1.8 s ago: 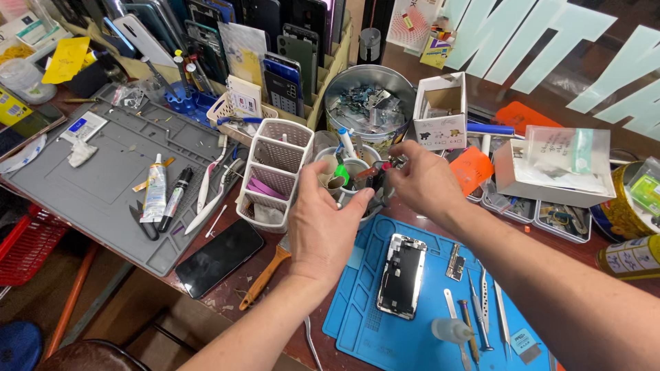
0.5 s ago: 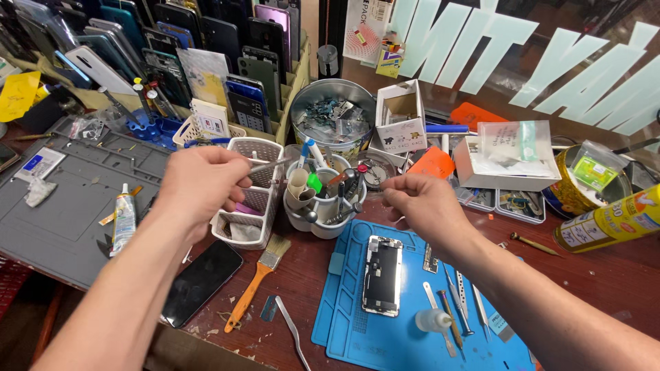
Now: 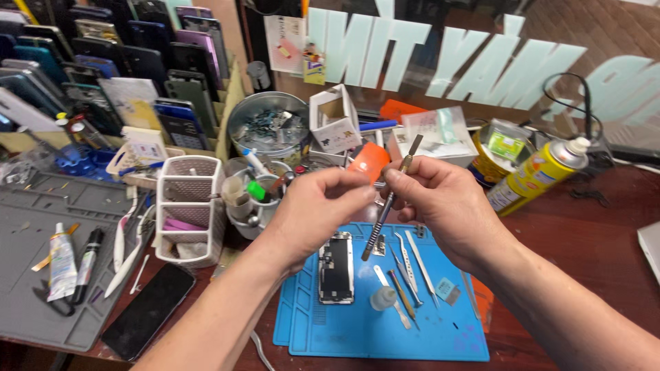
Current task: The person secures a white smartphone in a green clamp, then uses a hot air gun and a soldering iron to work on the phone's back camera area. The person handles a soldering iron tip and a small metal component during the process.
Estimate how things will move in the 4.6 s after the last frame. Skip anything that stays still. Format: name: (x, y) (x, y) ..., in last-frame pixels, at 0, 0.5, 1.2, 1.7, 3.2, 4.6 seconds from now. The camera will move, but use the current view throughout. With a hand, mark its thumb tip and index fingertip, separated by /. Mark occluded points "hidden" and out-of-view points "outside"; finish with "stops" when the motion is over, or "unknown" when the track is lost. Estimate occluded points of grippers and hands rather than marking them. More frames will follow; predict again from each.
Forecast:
metal craft knife handle: (384, 213) (659, 326) outside outside outside hidden
silver knife blade: (416, 144) outside outside outside outside (621, 312)
left hand: (372, 192)/(376, 184) outside outside outside outside outside
right hand: (393, 174)/(387, 183) (648, 276)/(626, 269) outside outside outside outside

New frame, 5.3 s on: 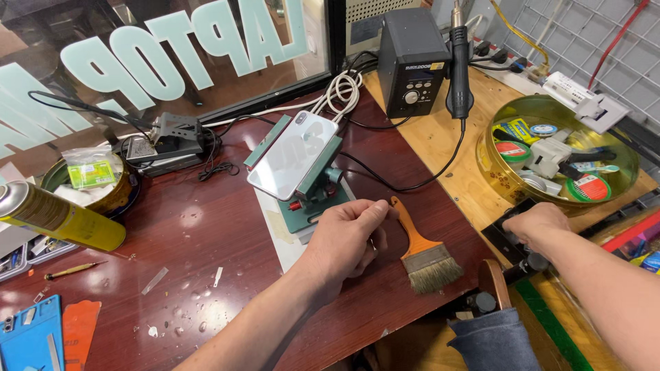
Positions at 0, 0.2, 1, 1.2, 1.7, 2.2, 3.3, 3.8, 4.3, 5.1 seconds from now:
metal craft knife handle: (371, 242) (341, 251) (183, 299) (121, 337) (63, 364) (159, 316) (394, 231) (385, 237) (366, 242) outside
clear plastic blade case: hidden hidden (221, 232) (136, 260) (79, 280) (189, 246) (426, 188) (417, 195) (403, 197) (90, 310)
clear plastic blade case: hidden hidden (243, 229) (189, 233) (130, 250) (252, 198) (472, 204) (472, 204) (472, 204) hidden
clear plastic blade case: hidden hidden hidden hidden hidden hidden hidden hidden (510, 206) (104, 272)
left hand: (382, 204)/(398, 221) (390, 197)/(406, 218) (213, 253)/(217, 240) (132, 270)/(136, 274) (68, 296)/(89, 287) (181, 257)/(189, 259) (422, 192)/(419, 195) (412, 199)/(410, 203) (402, 201)/(406, 212) (87, 314)/(90, 318)
right hand: (509, 226)/(526, 235) (516, 199)/(526, 200) (246, 218)/(232, 218) (184, 230)/(170, 228) (125, 254)/(116, 249) (261, 196)/(256, 175) (518, 241)/(514, 238) (514, 229)/(507, 209) (514, 217)/(532, 220) (112, 266)/(128, 270)

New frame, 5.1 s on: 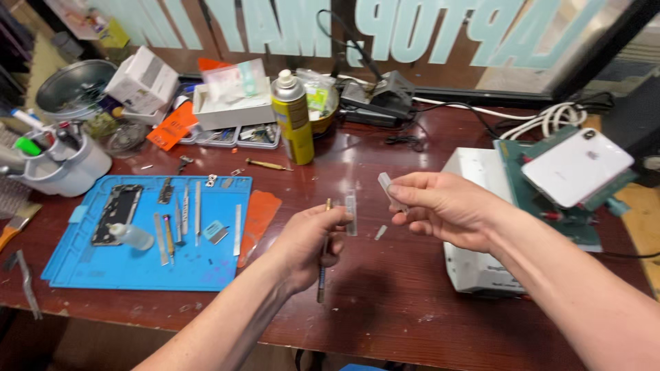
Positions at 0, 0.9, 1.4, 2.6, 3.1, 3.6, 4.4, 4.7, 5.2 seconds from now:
metal craft knife handle: (325, 251) (239, 240) (245, 224) (282, 167) (284, 254) (223, 237) (297, 217) (327, 200) (349, 207)
clear plastic blade case: (351, 212) (256, 185) (260, 181) (307, 175) (307, 203) (240, 203) (236, 197) stops
clear plastic blade case: (391, 191) hidden hidden hidden (268, 204) stops
dark chisel knife blade: hidden hidden hidden hidden (318, 197) (311, 201) (340, 127) (359, 117) (387, 129)
left hand: (350, 214)/(345, 217) (251, 178)/(260, 196) (258, 178)/(265, 187) (305, 154)/(304, 169) (299, 213)/(304, 212) (244, 208)/(243, 207) (313, 180)/(320, 179) (344, 164)/(357, 162) (366, 169)/(379, 170)
right hand: (394, 189)/(392, 197) (271, 192)/(278, 186) (287, 175)/(280, 179) (322, 178)/(308, 168) (325, 190)/(320, 189) (321, 196)/(320, 196) (348, 133)/(347, 128) (368, 119)/(365, 112) (394, 133)/(387, 134)

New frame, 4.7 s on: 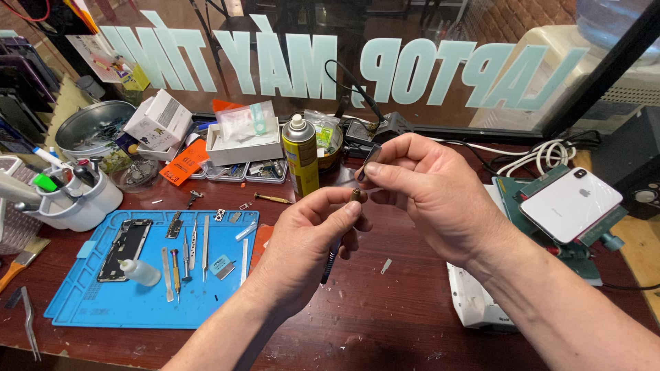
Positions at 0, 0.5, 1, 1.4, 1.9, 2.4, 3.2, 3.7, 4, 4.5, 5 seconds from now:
metal craft knife handle: (338, 239) (359, 246) (356, 245) (355, 247) (358, 254) (358, 246) (377, 226) (376, 220) (380, 233) (383, 246) (424, 241)
dark chisel knife blade: (368, 162) (394, 173) (392, 175) (388, 180) (389, 183) (390, 180) (403, 161) (408, 163) (400, 172) (406, 183) (469, 192)
left hand: (355, 205)/(365, 202) (375, 209)/(387, 210) (373, 210)/(386, 210) (372, 211)/(386, 215) (379, 207)/(387, 216) (384, 196)/(390, 206) (395, 215)/(380, 217) (397, 221)/(389, 220) (385, 232)/(381, 233) (393, 237)/(391, 242) (442, 235)/(437, 242)
right hand: (377, 165)/(374, 158) (401, 177)/(394, 177) (398, 183)/(395, 181) (394, 187)/(392, 186) (390, 192)/(386, 199) (398, 175)/(394, 186) (397, 173)/(390, 183) (401, 176)/(393, 185) (393, 186)/(386, 192) (399, 198)/(389, 209) (483, 201)/(464, 210)

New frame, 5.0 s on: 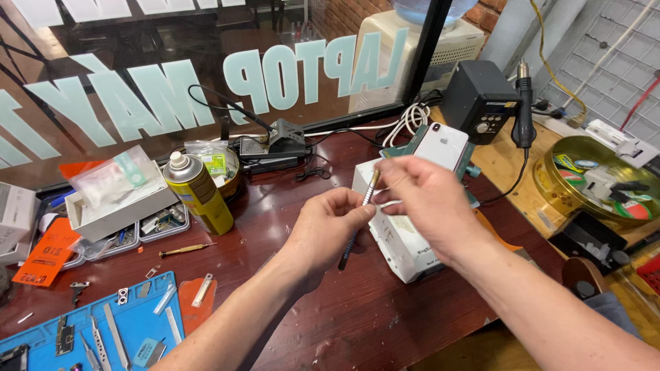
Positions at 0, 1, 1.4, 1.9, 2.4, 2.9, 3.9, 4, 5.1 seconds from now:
metal craft knife handle: (360, 218) (542, 141) (529, 137) (531, 131) (567, 128) (524, 129) (445, 107) (442, 106) (568, 92)
dark chisel knife blade: (381, 162) (542, 101) (529, 96) (538, 83) (572, 75) (529, 74) (433, 39) (428, 40) (518, 143)
black hot air gun: (523, 107) (523, 107) (523, 107) (523, 107) (530, 103) (548, 60) (408, 114) (405, 115) (377, 93)
left hand: (372, 207)/(371, 215) (547, 123)/(549, 126) (533, 119)/(535, 120) (538, 110)/(536, 110) (572, 105)/(569, 109) (533, 97)/(530, 107) (451, 68)/(450, 82) (444, 65)/(446, 79) (409, 75)/(399, 83)
right hand: (394, 165)/(382, 178) (485, 140)/(473, 147) (480, 132)/(469, 137) (523, 115)/(518, 116) (531, 127)/(548, 116) (550, 89)/(559, 73) (481, 68)/(489, 40) (445, 111)/(449, 82) (561, 98)/(537, 106)

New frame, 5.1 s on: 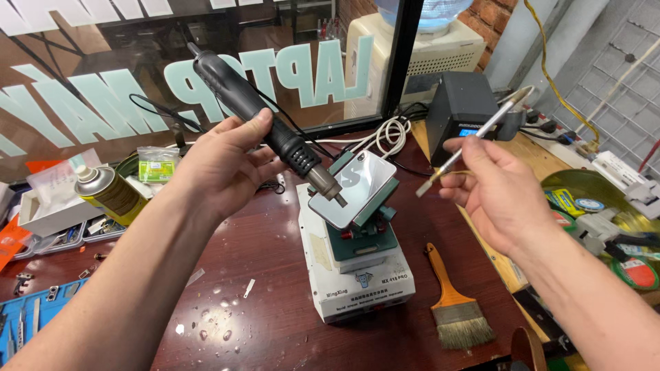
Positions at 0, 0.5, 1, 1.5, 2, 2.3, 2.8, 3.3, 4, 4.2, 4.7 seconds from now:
metal craft knife handle: (481, 134) (504, 169) (500, 169) (478, 156) (467, 165) (453, 180) (435, 189) (427, 200) (465, 171) (460, 168) (448, 162)
dark chisel knife blade: (424, 188) (430, 182) (426, 176) (406, 161) (402, 169) (388, 195) (372, 201) (365, 205) (402, 169) (400, 169) (396, 166)
black hot air gun: (263, 122) (216, 50) (240, 59) (264, 69) (293, 99) (284, 108) (275, 121) (271, 119) (297, 98) (306, 95) (321, 91)
left hand: (262, 110)/(263, 117) (206, 24)/(214, 40) unknown
right hand: (469, 140)/(449, 147) (480, 157)/(469, 162) (483, 157)/(478, 163) (450, 152)/(452, 150) (439, 158)/(438, 161) (429, 173)/(425, 177) (402, 186)/(401, 189) (393, 196)/(395, 198) (438, 162)/(435, 163) (430, 162)/(428, 161) (416, 160)/(417, 160)

